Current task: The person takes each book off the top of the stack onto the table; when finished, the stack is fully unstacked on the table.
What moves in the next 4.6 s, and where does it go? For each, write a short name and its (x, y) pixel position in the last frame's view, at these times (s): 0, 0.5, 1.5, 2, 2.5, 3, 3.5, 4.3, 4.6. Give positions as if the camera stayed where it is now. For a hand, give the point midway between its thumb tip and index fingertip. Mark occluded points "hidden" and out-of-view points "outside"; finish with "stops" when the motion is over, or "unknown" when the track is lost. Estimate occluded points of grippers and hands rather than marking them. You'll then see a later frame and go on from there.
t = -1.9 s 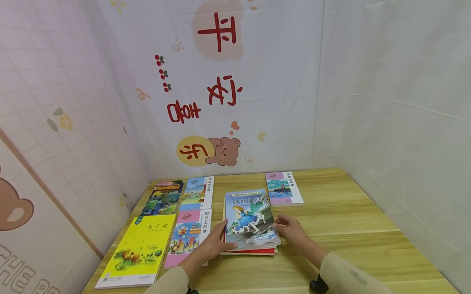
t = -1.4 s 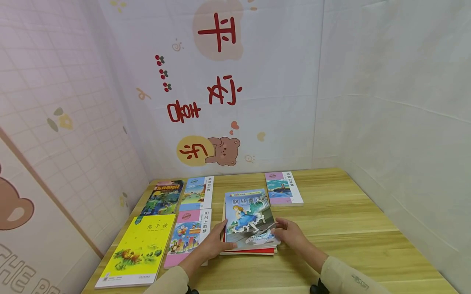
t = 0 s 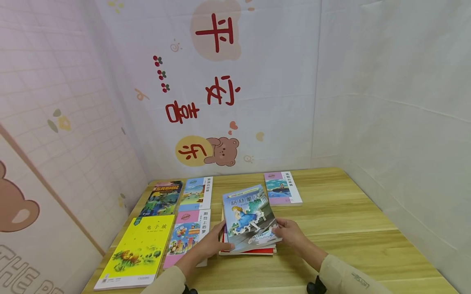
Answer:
blue book with girl in blue dress: (249, 218) (250, 219) (270, 195) (295, 182) (321, 182) (322, 185) stops
right hand: (274, 227) (273, 227) (293, 200) (316, 185) (342, 182) (348, 188) (339, 183) (290, 201) (280, 213)

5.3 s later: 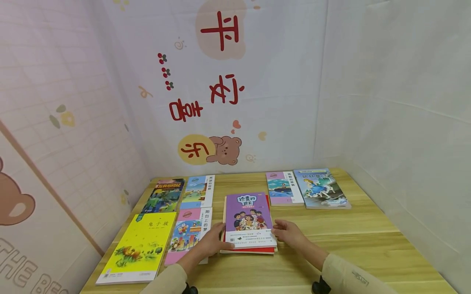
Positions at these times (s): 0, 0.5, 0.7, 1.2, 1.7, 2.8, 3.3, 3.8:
purple book with cartoon family: (249, 220) (253, 220) (254, 220) (256, 221) (262, 220) (303, 226) (309, 241) (304, 240)
right hand: (274, 229) (275, 228) (275, 228) (277, 228) (282, 227) (326, 235) (333, 251) (330, 243)

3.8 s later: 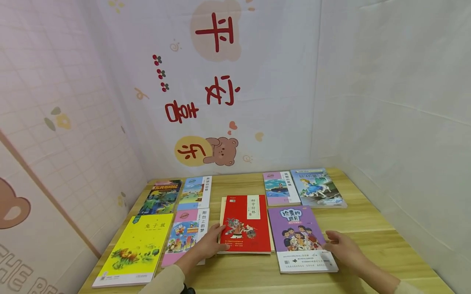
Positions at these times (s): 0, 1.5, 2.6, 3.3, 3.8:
red book with white title label: (245, 223) (245, 223) (245, 217) (272, 208) (292, 207)
right hand: (326, 242) (269, 229) (265, 220) (291, 211) (314, 213)

